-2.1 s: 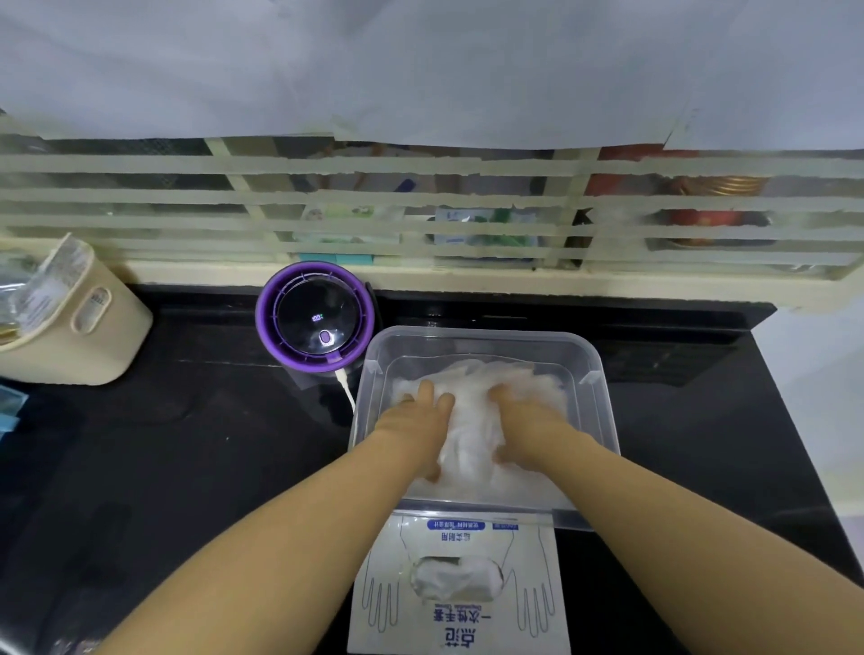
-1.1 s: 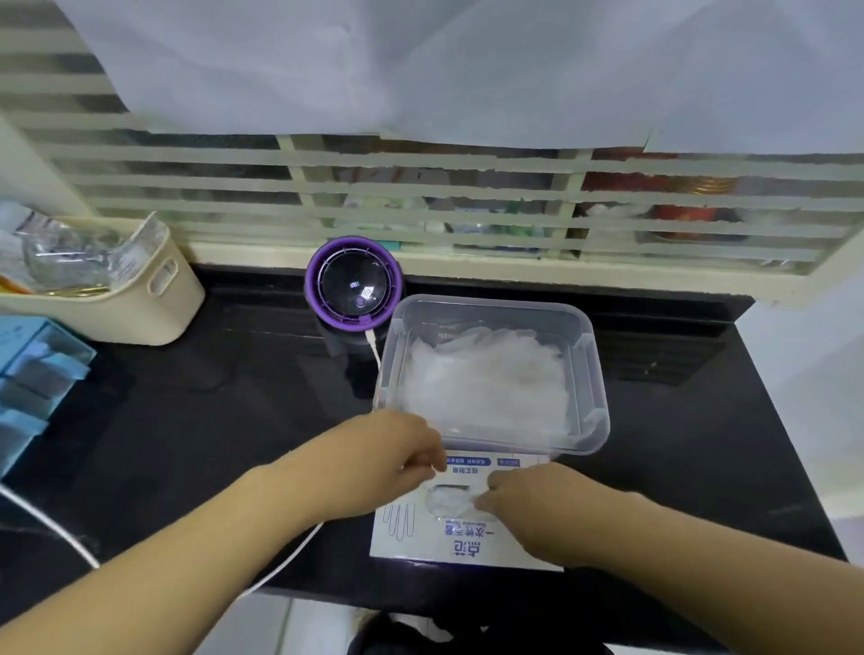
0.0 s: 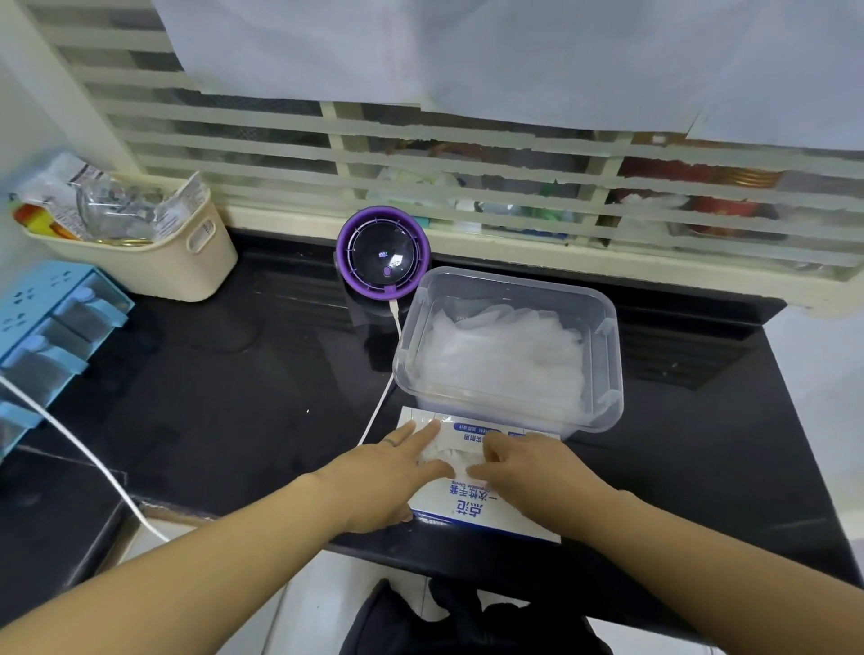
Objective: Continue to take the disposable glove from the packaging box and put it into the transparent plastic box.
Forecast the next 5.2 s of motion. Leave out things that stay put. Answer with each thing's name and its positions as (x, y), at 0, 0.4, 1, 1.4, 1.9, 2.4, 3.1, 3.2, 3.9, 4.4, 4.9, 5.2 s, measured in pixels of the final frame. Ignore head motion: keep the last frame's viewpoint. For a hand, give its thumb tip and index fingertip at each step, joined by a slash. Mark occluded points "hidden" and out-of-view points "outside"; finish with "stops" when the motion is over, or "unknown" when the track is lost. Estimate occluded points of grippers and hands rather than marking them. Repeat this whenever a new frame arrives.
clear disposable glove: hidden (452, 465) (462, 418) (478, 348) (508, 272) (496, 321) (498, 354) (499, 357) hidden hidden hidden hidden
clear disposable glove: hidden hidden hidden hidden hidden hidden hidden hidden hidden (451, 469) (461, 461) (471, 364)
left hand: (413, 501)/(462, 459) (412, 507)/(456, 465) (407, 514)/(438, 450) (418, 309)/(476, 321) (448, 152)/(539, 209) (462, 265)/(477, 241) (463, 394)/(459, 360) (460, 395)/(461, 359) (441, 412)/(460, 411) (414, 506)/(455, 453) (413, 506)/(446, 427) (425, 503)/(453, 433)
right hand: (483, 482)/(457, 458) (469, 471)/(460, 463) (489, 355)/(483, 362) (499, 267)/(494, 274) (528, 276)/(525, 276) (497, 341)/(485, 342) (511, 394)/(515, 338) (511, 403)/(519, 344) (505, 473)/(478, 466) (461, 473)/(457, 471) (464, 431)/(461, 433) (515, 312)/(505, 304)

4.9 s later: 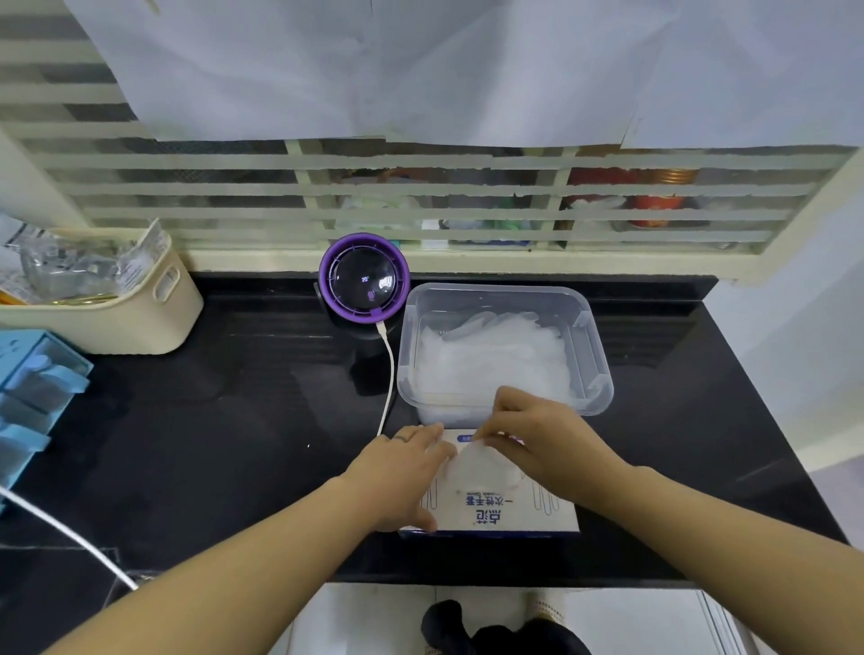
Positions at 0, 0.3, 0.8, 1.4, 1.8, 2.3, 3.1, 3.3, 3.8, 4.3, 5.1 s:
clear disposable glove: (482, 462) (487, 366) (484, 280) (494, 313) (485, 320) (481, 326) (474, 339) (488, 348) (489, 366) hidden hidden
left hand: (437, 517)/(454, 435) (456, 509)/(465, 438) (447, 240)/(481, 258) (473, 299)/(484, 294) (459, 316)/(469, 314) (447, 315)/(456, 311) (456, 334)/(425, 272) (463, 338)/(483, 301) (447, 408)/(469, 358) (464, 362)/(487, 334) (446, 516)/(475, 456)
right hand: (480, 432)/(476, 436) (522, 313)/(508, 307) (529, 298)/(522, 291) (507, 279)/(481, 258) (477, 326)/(472, 272) (508, 307)/(497, 308) (474, 393)/(456, 341) (475, 400)/(454, 363) (496, 390)/(497, 340) (506, 356)/(496, 351) (475, 471)/(470, 475)

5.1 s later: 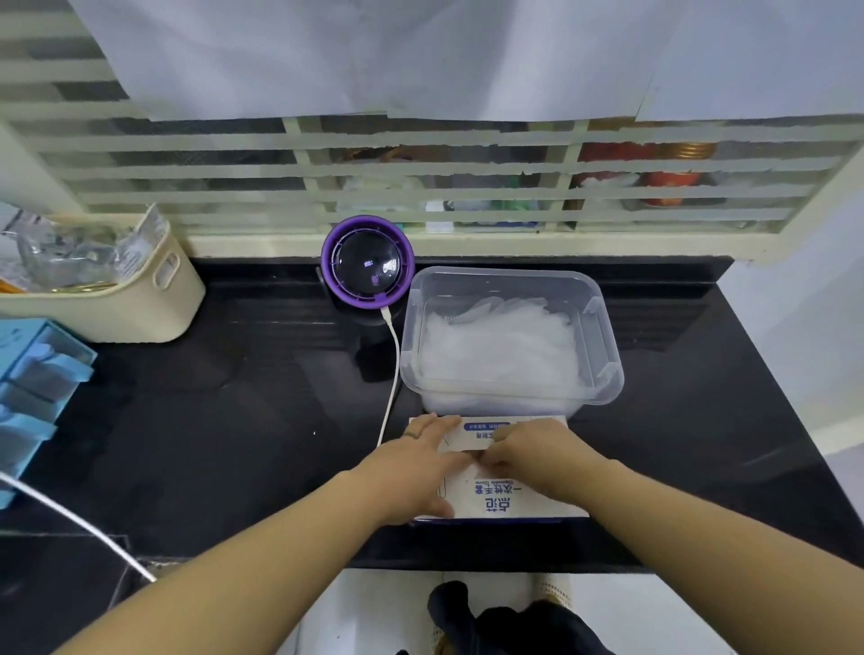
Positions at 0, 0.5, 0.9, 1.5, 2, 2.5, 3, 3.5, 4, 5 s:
clear disposable glove: hidden (476, 460) (510, 350) (507, 298) (494, 319) (492, 342) (497, 347) hidden hidden hidden
left hand: (454, 503)/(483, 443) (453, 508)/(462, 421) (482, 450)/(495, 399) (445, 261)/(464, 234) (466, 314)/(435, 284) (468, 381)/(473, 344) (462, 398)/(475, 337) (475, 335)/(490, 328) (445, 502)/(473, 453) (444, 502)/(474, 427)
right hand: (482, 458)/(478, 461) (469, 420)/(469, 429) (532, 279)/(520, 279) (527, 234)/(505, 188) (484, 363)/(470, 319) (491, 373)/(470, 342) (509, 387)/(504, 376) (513, 425)/(505, 433) (509, 463)/(480, 456) (483, 472)/(479, 442)

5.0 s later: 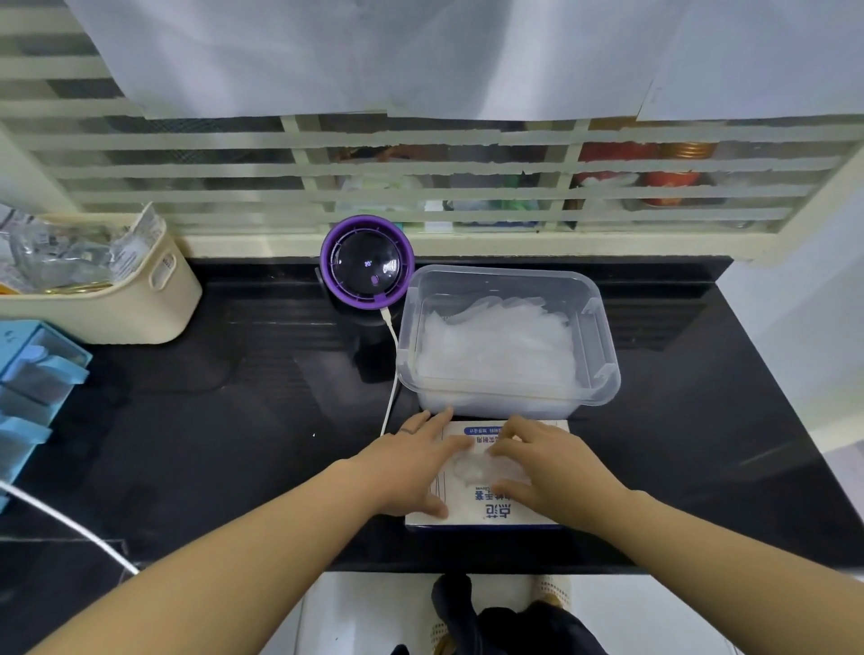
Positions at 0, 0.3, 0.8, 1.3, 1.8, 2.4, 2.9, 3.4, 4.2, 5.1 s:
clear disposable glove: (479, 466) (471, 463) (501, 331) (491, 202) (511, 239) (495, 323) (493, 347) hidden hidden hidden
left hand: (445, 505)/(475, 429) (446, 508)/(465, 422) (460, 424)/(483, 368) (438, 171)/(473, 225) (481, 228)/(484, 239) (455, 297)/(455, 266) (468, 388)/(472, 332) (463, 382)/(474, 344) (449, 514)/(477, 456) (448, 519)/(471, 426)
right hand: (485, 474)/(481, 444) (456, 432)/(462, 436) (521, 260)/(505, 257) (508, 239)/(502, 242) (533, 207)/(519, 210) (482, 373)/(464, 325) (497, 367)/(504, 314) (520, 351)/(526, 336) (520, 462)/(472, 454) (492, 457)/(486, 450)

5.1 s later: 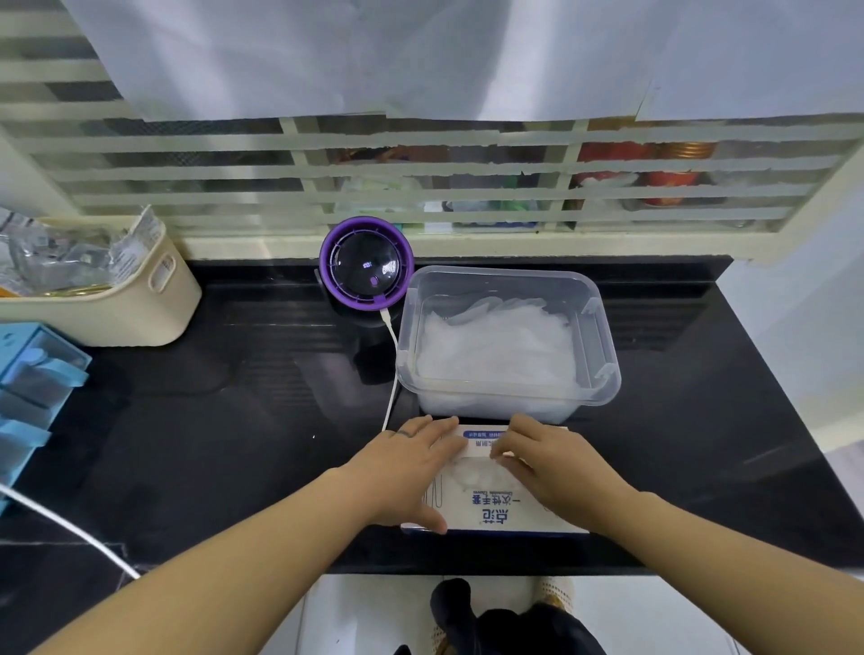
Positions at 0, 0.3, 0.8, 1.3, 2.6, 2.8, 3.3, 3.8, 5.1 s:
clear disposable glove: (479, 471) (477, 471) (517, 328) (498, 298) (505, 324) (491, 333) (495, 349) (492, 357) hidden
left hand: (449, 521)/(471, 427) (446, 523)/(468, 427) (455, 516)/(469, 432) (466, 244)/(482, 275) (473, 308)/(482, 293) (472, 360)/(478, 354) (472, 391)/(473, 364) (470, 392)/(473, 341) (448, 511)/(479, 454)
right hand: (492, 458)/(486, 451) (471, 450)/(476, 454) (542, 275)/(534, 282) (517, 266)/(513, 260) (477, 384)/(451, 340) (489, 355)/(481, 351) (504, 358)/(516, 334) (511, 407)/(505, 334) (487, 468)/(485, 472)

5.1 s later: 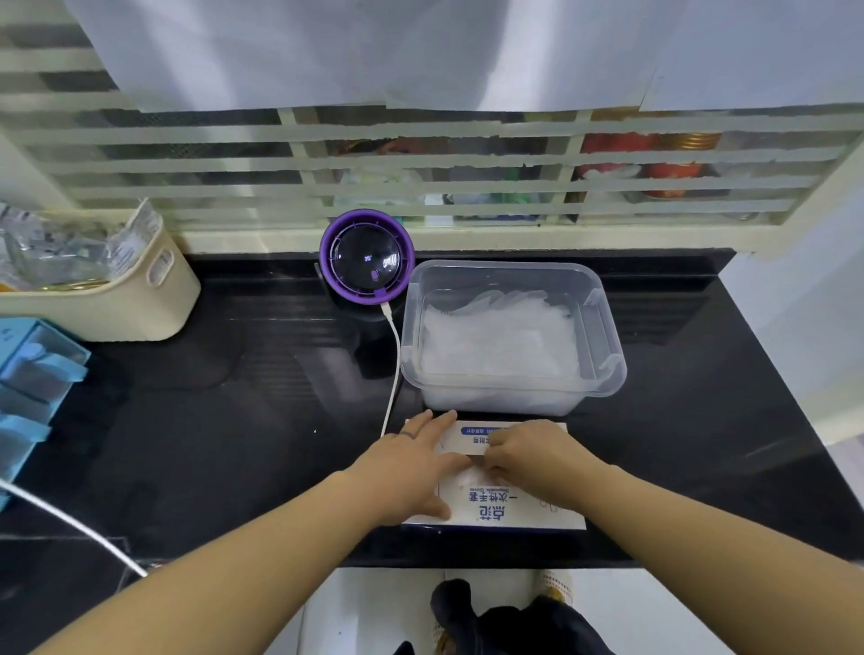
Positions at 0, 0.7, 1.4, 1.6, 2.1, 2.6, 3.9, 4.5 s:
clear disposable glove: (474, 475) (472, 470) (496, 341) (501, 315) (492, 280) (512, 298) (500, 294) (486, 290)
left hand: (450, 505)/(481, 449) (450, 504)/(470, 426) (464, 491)/(472, 421) (449, 373)/(462, 343) (440, 234)/(447, 276) (451, 266)/(462, 350) (472, 222)/(469, 258) (449, 243)/(424, 268)
right hand: (488, 462)/(486, 466) (472, 473)/(466, 450) (515, 289)/(514, 291) (514, 258)/(509, 261) (520, 199)/(518, 206) (519, 226)/(517, 232) (512, 239)/(506, 242) (497, 263)/(484, 242)

